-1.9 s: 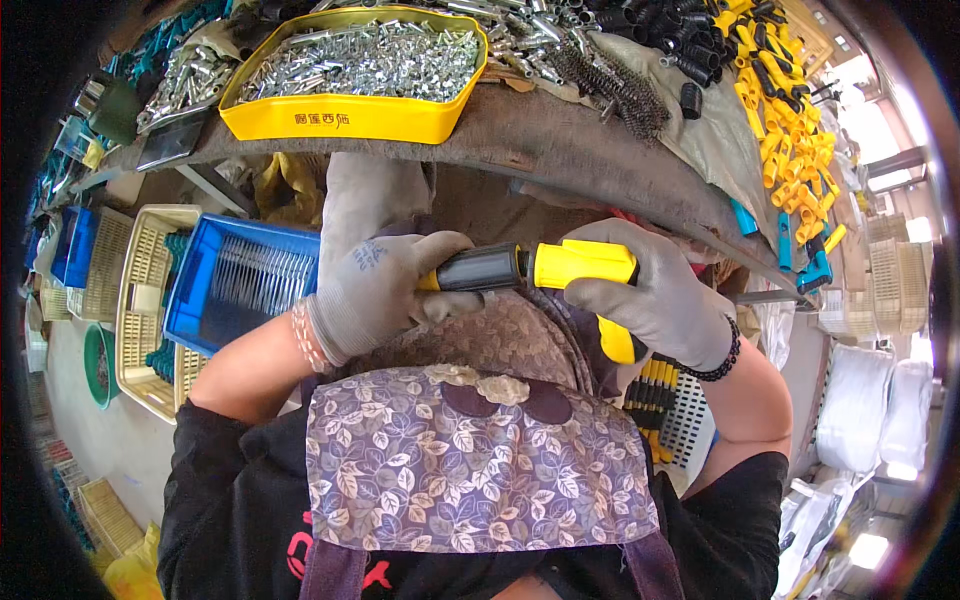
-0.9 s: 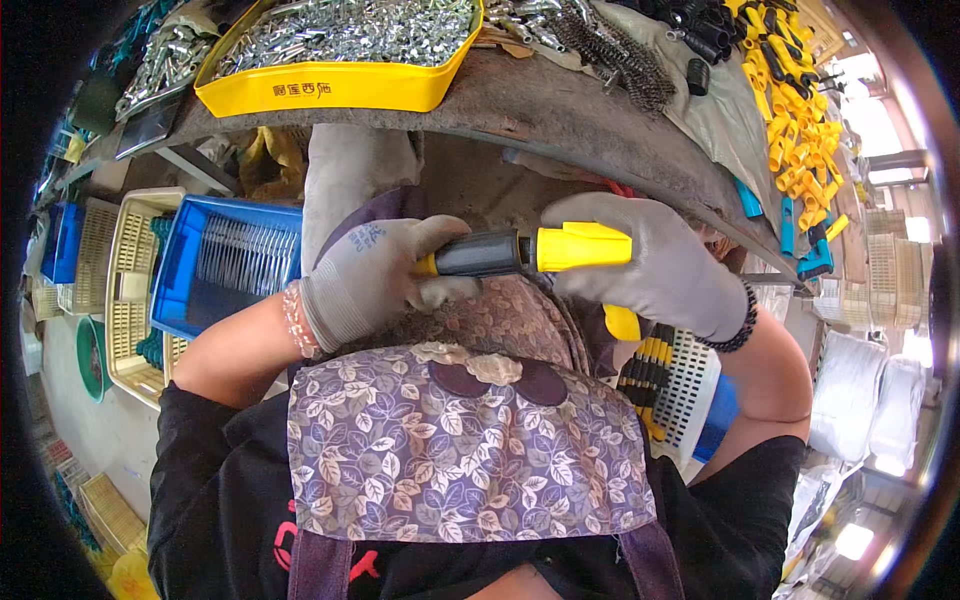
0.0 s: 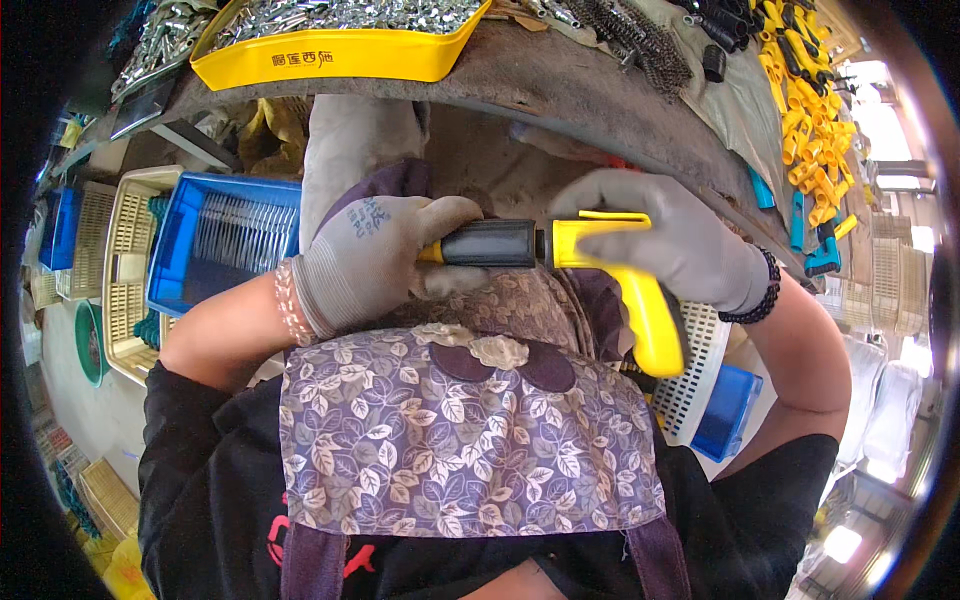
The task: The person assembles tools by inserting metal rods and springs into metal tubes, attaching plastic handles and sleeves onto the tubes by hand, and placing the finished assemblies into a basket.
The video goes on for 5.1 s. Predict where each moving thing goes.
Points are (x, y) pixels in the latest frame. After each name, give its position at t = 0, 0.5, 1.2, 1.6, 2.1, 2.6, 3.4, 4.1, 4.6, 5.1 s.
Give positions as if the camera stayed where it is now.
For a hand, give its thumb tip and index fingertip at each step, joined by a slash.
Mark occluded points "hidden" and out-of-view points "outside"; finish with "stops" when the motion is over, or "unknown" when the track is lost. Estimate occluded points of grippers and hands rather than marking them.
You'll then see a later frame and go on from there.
yellow and black pistol-grip tool: (543, 244) (549, 202) (532, 205) (534, 195) (488, 179) (252, 231) (312, 113) (244, 160) (262, 144) (300, 184)
black ribbed plastic sleeve: (714, 63) (714, 63) (714, 63) (714, 63) (714, 63) (714, 63) (505, 112) (536, 133) (561, 152) (584, 175)
stepped metal rod insert: hidden hidden hidden hidden hidden hidden hidden outside (478, 130) (514, 174)
left hand: (471, 275)/(469, 215) (481, 260)/(472, 207) (466, 262)/(469, 227) (485, 242)/(497, 217) (448, 226)/(464, 195) (369, 278)/(385, 260) (439, 120)/(470, 116) (369, 130)/(403, 120) (343, 109)/(409, 125) (411, 167)/(451, 156)
right hand: (579, 254)/(563, 225) (635, 155)/(650, 112) (673, 145)/(654, 78) (650, 119)/(633, 79) (693, 104)/(642, 87) (741, 51)/(746, 39) (546, 129)/(525, 74) outside (521, 126)/(516, 106) (592, 158)/(597, 138)

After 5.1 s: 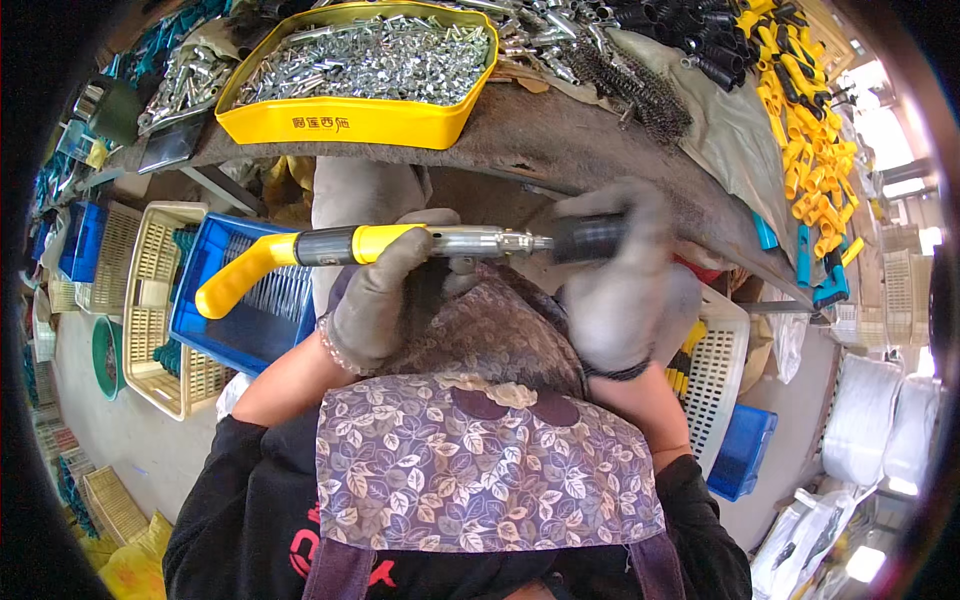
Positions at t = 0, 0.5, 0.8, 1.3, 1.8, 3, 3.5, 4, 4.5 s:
yellow and black pistol-grip tool: (322, 247) (332, 230) (343, 238) (349, 235) (561, 257) hidden hidden (572, 316) (630, 433)
black ribbed plastic sleeve: (588, 238) (502, 270) (500, 272) (502, 268) hidden hidden hidden (487, 268) hidden
stepped metal rod insert: (521, 242) (543, 281) (545, 280) (542, 273) hidden hidden hidden hidden hidden
left hand: (425, 237)/(462, 223) (443, 262)/(446, 232) (446, 267)/(452, 242) (462, 261)/(462, 243) (490, 246)/(511, 231) (513, 266)/(528, 230) (506, 258)/(522, 221) (497, 296)/(515, 268) (600, 351)/(618, 310)
right hand: (593, 225)/(599, 204) (526, 281)/(528, 242) (519, 283)/(536, 234) (530, 277)/(534, 226) (605, 263)/(592, 252) (480, 274)/(484, 252) (469, 270)/(480, 258) (611, 382)/(619, 359) (626, 447)/(627, 445)

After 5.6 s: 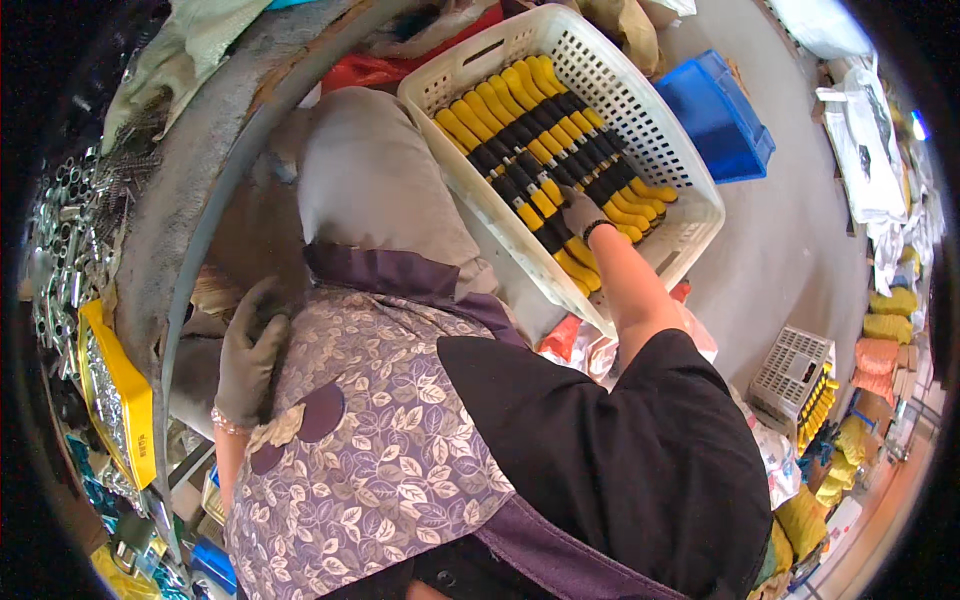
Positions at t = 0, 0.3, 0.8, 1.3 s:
left hand: (283, 321)/(270, 285) (275, 337)/(258, 304) (229, 392)/(210, 344) (42, 347)/(39, 343)
right hand: (562, 212)/(560, 187) (553, 207)/(553, 184) (100, 266)/(90, 265) (63, 285)/(46, 271)

